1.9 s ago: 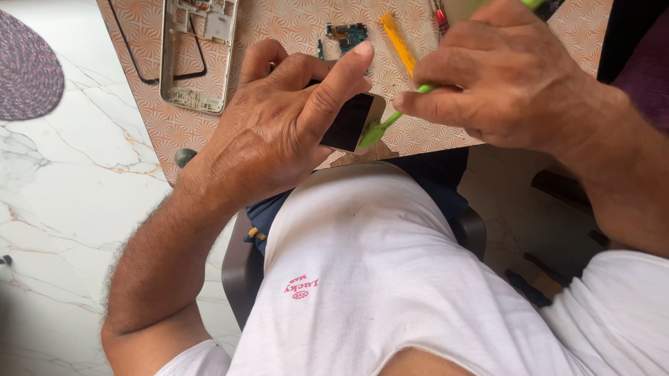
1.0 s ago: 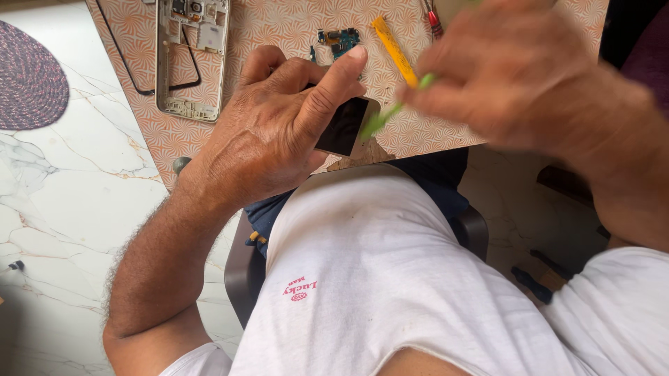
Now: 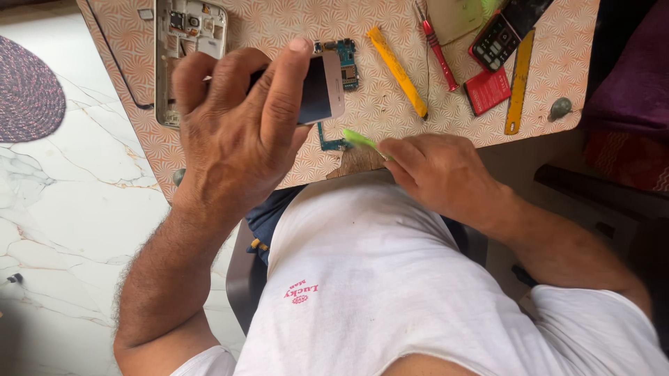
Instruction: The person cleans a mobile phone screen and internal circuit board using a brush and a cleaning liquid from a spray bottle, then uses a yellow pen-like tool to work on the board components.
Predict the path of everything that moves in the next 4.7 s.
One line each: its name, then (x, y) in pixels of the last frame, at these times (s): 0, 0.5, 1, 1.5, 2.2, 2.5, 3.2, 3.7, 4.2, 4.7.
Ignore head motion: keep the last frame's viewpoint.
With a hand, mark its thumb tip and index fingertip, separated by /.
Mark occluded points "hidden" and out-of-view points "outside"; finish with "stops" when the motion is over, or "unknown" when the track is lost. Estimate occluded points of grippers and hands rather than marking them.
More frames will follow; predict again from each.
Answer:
gold smartphone display assembly: (309, 90) (294, 86) (297, 92) (307, 99) (314, 122) (317, 124) (320, 122) stops
green toothbrush: (376, 147) (389, 119) stops
yellow utility knife: (398, 73) (398, 73) (398, 73) (403, 63) (456, 132) (471, 121) (459, 113) (456, 107) (454, 109) (448, 105)
left hand: (300, 116)/(282, 68) (309, 119)/(262, 47) (321, 119)/(271, 50) (339, 139)/(289, 39) (342, 162)/(301, 61) (348, 162)/(316, 61) (349, 170)/(300, 62) (354, 171)/(303, 57) (351, 165)/(301, 55) (349, 162)/(302, 54)
right hand: (390, 163)/(388, 146) (394, 101)/(396, 85) (456, 54)/(458, 45) (407, 76)/(407, 30) (446, 135)/(466, 118) (460, 122)/(489, 98) (446, 110)/(475, 89) (442, 103)/(472, 79) (437, 105)/(466, 83) (430, 101)/(461, 75)

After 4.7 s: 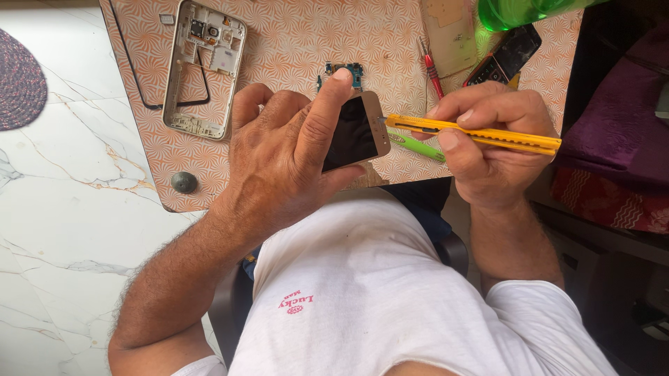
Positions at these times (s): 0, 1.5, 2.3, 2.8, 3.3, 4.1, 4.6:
gold smartphone display assembly: (343, 134) (340, 132) (307, 111) (311, 132) (321, 155) (329, 155) (331, 150)
green toothbrush: (405, 142) (405, 142) (399, 136) (425, 113) (426, 108) (431, 99) (434, 99)
yellow utility knife: (473, 134) (470, 137) (431, 89) stops
left hand: (361, 176)/(343, 75) (359, 172)/(335, 73) (328, 146)/(287, 57) (328, 162)/(316, 63) (323, 180)/(343, 87) (339, 190)/(352, 91) (331, 170)/(355, 96)
right hand: (446, 128)/(475, 108) (445, 128)/(471, 111) (391, 138)/(407, 126) (434, 112)/(421, 110) (411, 113)/(411, 116) (422, 114)/(420, 120) (441, 125)/(424, 120)

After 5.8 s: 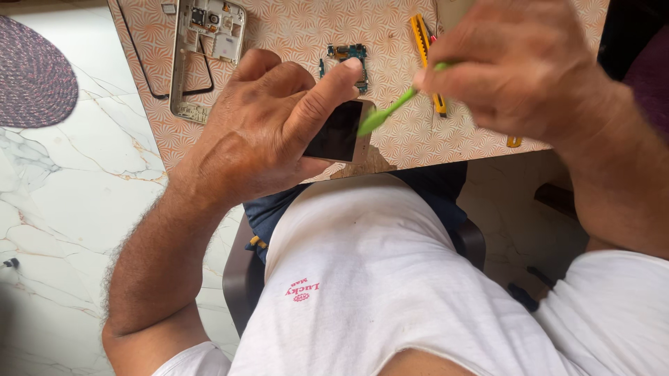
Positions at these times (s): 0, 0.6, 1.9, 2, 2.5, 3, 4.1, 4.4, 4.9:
gold smartphone display assembly: (330, 133) (331, 132) (301, 58) (305, 42) (322, 47) (320, 52) (254, 46) (251, 42) (256, 30)
green toothbrush: (437, 69) (437, 78) (401, 112) (382, 142) (443, 55) (427, 57) (380, 137) (348, 94) (322, 121)
left hand: (342, 170)/(348, 67) (345, 164)/(354, 69) (303, 68)/(281, 1) (309, 51)/(281, 4) (288, 58)/(258, 11) (292, 59)/(263, 14) (232, 56)/(272, 13) (220, 42)/(278, 6) (219, 38)/outside
right hand: (426, 92)/(426, 99) (433, 95)/(424, 93) (362, 148)/(381, 101) (339, 154)/(361, 106) (392, 90)/(384, 65) (385, 93)/(378, 73) (378, 146)/(369, 112) (367, 132)/(345, 102) (369, 121)/(345, 98)

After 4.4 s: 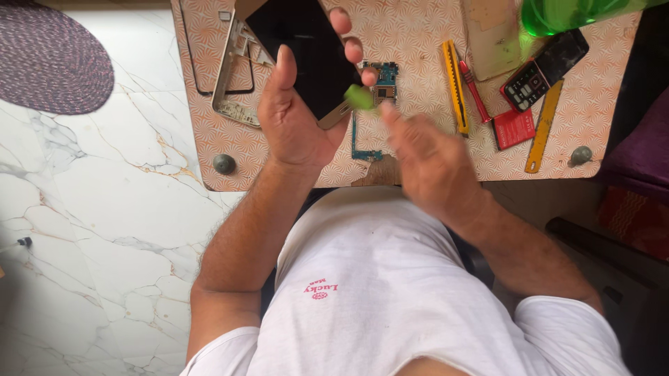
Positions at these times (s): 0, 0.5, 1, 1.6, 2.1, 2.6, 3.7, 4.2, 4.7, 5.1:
gold smartphone display assembly: (303, 52) (312, 42) (298, 36) (321, 51) (325, 49) (330, 56) (326, 57) (321, 50) (329, 55) (351, 66)
green toothbrush: (378, 107) (352, 128) (386, 88) (377, 120) (375, 124) (375, 123) (380, 119) (388, 118) (375, 133) (411, 105)
left hand: (278, 49)/(330, 26) (281, 45)/(332, 17) (283, 44)/(340, 10) (295, 52)/(341, 21) (308, 52)/(345, 20) (311, 58)/(346, 24) (266, 58)/(338, 30) (265, 57)/(336, 29) (250, 66)/(350, 36) (264, 65)/(372, 50)
right hand: (391, 143)/(375, 112) (393, 133)/(376, 109) (405, 128)/(387, 102) (398, 126)/(377, 113) (388, 140)/(370, 121) (393, 135)/(375, 116) (400, 136)/(380, 115) (397, 128)/(384, 103) (402, 133)/(387, 117) (419, 104)/(398, 85)

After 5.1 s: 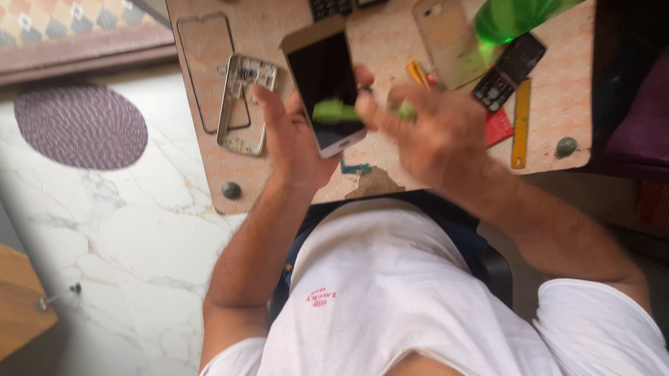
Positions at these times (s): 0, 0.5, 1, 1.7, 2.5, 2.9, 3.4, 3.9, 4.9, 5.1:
gold smartphone display assembly: (325, 86) (338, 96) (323, 82) (314, 102) (335, 123) (339, 124) (322, 96) (302, 107) (294, 150) (297, 151)
green toothbrush: (382, 111) (397, 57) (402, 102) (374, 128) (362, 127) (380, 62) (410, 133) (361, 179) (366, 94) (362, 94)
left hand: (248, 96)/(343, 69) (265, 94)/(342, 85) (280, 82)/(340, 54) (255, 82)/(338, 63) (264, 93)/(360, 83) (264, 97)/(356, 85) (281, 85)/(325, 50) (276, 90)/(321, 51) (298, 160)/(287, 129) (302, 163)/(279, 120)
right hand: (391, 109)/(364, 95) (404, 82)/(389, 59) (357, 115)/(361, 116) (394, 128)/(387, 116) (394, 95)/(382, 94) (400, 82)/(384, 80) (381, 147)/(392, 128) (354, 176)/(358, 144) (364, 127)/(365, 83) (361, 135)/(361, 86)

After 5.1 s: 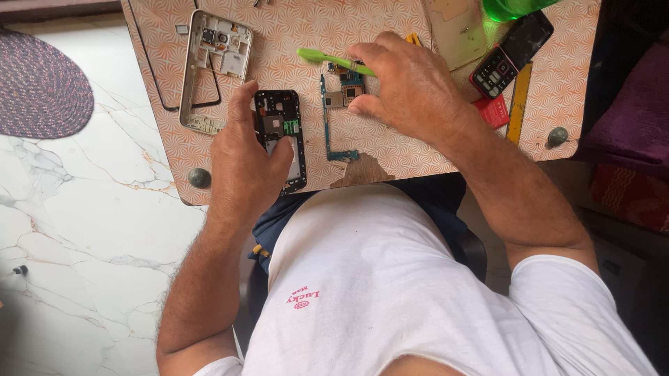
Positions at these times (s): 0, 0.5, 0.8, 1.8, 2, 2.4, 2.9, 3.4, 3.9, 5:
gold smartphone display assembly: (281, 140) (291, 135) (276, 110) stops
green toothbrush: (358, 67) (358, 60) (368, 64) (396, 56) (408, 103) (387, 113) (393, 133) (368, 155) stops
yellow utility knife: (414, 40) (414, 40) (414, 40) (414, 40) (414, 40) (414, 40) (414, 40) (433, 66) (502, 61) (301, 33)
blue phone circuit board: (344, 90) (344, 90) (358, 92) (358, 103) (345, 120) (340, 127) (315, 98) (335, 89) (301, 110) (244, 54)
left hand: (282, 143)/(253, 90) (299, 138)/(259, 81) (323, 123)/(300, 65) (330, 124)/(349, 71) (329, 145)/(352, 88) (338, 152)/(355, 94) (296, 133)/(304, 74) (298, 110)/(318, 75) (332, 120)/(356, 99) (310, 103)/(323, 99)
right hand: (350, 112)/(352, 54) (354, 108)/(364, 57) (357, 108)/(368, 59) (388, 93)/(386, 72) (414, 120)/(407, 94) (414, 121)/(400, 104) (396, 145)/(399, 121) (414, 109)/(426, 84) (474, 89)/(479, 76) (380, 107)/(397, 83)

